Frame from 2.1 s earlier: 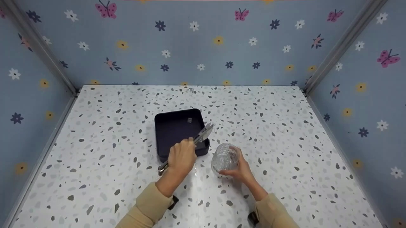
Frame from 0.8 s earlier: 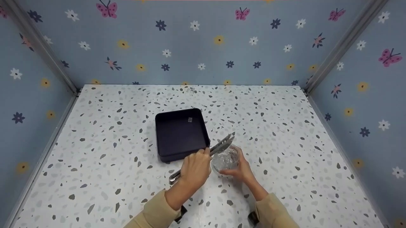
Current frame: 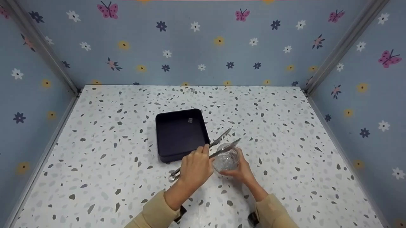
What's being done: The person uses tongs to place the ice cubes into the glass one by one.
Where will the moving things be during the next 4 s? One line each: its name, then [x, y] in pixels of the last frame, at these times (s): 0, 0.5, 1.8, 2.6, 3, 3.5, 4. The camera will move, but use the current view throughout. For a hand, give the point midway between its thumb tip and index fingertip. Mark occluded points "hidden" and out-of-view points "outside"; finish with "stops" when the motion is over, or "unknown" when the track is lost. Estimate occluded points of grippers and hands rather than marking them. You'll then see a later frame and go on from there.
metal tongs: [206, 155] [198, 152] [180, 141] [178, 135] stops
left hand: [206, 148] [199, 145] [182, 133] [177, 130] [178, 129] [179, 128] [181, 127]

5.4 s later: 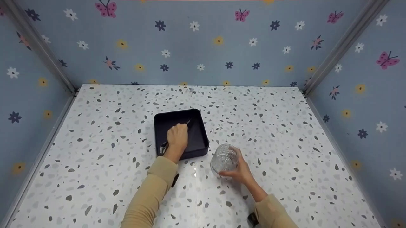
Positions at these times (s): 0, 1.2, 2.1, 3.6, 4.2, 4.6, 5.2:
metal tongs: [178, 135] [173, 133] [181, 141] [201, 158] [199, 155] [191, 153] [172, 147]
clear ice cube: [189, 120] [191, 113] [205, 118] [230, 139] hidden hidden hidden
left hand: [179, 126] [174, 127] [184, 133] [203, 152] [201, 147] [193, 146] [174, 139]

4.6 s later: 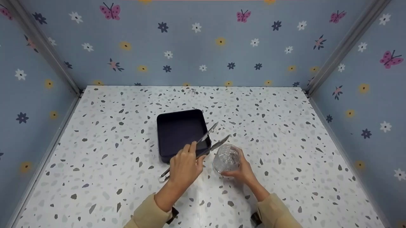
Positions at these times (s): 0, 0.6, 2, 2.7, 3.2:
metal tongs: [193, 153] [174, 147] [136, 148] [135, 155] [136, 156]
left hand: [195, 145] [176, 139] [136, 139] [136, 147] [137, 149]

